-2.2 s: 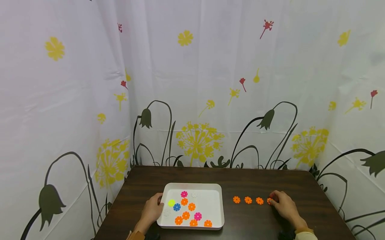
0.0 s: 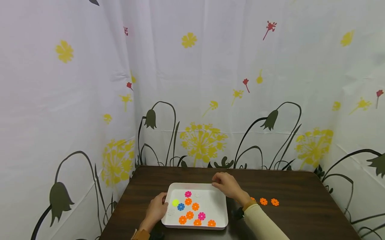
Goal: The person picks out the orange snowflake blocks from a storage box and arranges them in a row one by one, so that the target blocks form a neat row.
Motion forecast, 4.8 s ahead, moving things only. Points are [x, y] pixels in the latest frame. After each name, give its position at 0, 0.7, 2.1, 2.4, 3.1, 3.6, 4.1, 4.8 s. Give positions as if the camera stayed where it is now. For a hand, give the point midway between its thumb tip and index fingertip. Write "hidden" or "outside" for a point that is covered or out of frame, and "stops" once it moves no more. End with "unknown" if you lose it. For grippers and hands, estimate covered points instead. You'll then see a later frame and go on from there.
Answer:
orange snowflake block: [196, 207] [196, 207] [195, 206] [195, 205] [198, 196] [207, 190] [223, 185] [245, 183]
right hand: [205, 181] [190, 194] [186, 207] [186, 207] [189, 199] [197, 191] [214, 186] [234, 183]

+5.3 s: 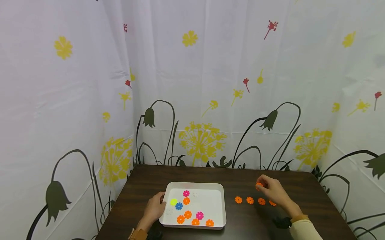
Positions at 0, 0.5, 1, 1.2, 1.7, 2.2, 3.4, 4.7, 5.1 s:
orange snowflake block: [259, 185] [269, 192] [281, 196] [283, 198] [286, 201] [285, 201] hidden [285, 204] [285, 204]
right hand: [248, 184] [258, 190] [270, 194] [272, 195] [275, 198] [273, 198] [262, 190] [213, 186] [204, 193]

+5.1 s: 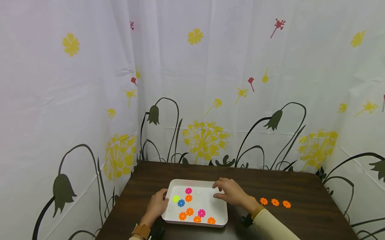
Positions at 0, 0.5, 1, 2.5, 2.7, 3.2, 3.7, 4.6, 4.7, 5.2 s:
orange snowflake block: [211, 221] [211, 221] [211, 221] [216, 201] [221, 197] [232, 195] [240, 201] [242, 210] stops
right hand: [206, 191] [203, 205] [201, 215] [207, 201] [211, 197] [222, 194] [231, 198] [232, 206] stops

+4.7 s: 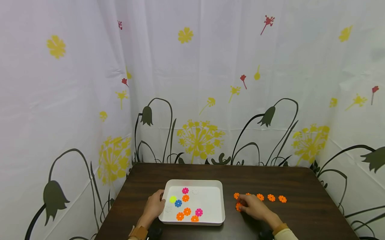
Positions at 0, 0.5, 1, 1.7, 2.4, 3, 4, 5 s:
right hand: [229, 204] [229, 204] [229, 203] [218, 194] [202, 194] [191, 203] [186, 218] [187, 212]

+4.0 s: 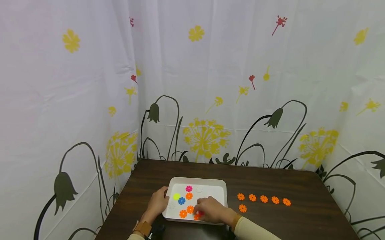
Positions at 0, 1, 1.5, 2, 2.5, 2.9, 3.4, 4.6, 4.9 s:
orange snowflake block: [197, 216] [198, 210] [211, 197] [226, 193] [239, 196] [247, 199] [254, 203] [254, 208] [254, 209]
right hand: [189, 216] [190, 210] [201, 196] [216, 191] [229, 194] [235, 197] [243, 200] [243, 206] [243, 205]

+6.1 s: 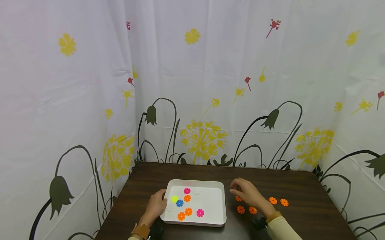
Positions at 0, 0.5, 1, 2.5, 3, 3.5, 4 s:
right hand: [222, 188] [212, 183] [203, 182] [179, 197] [179, 200] [179, 202] [182, 197]

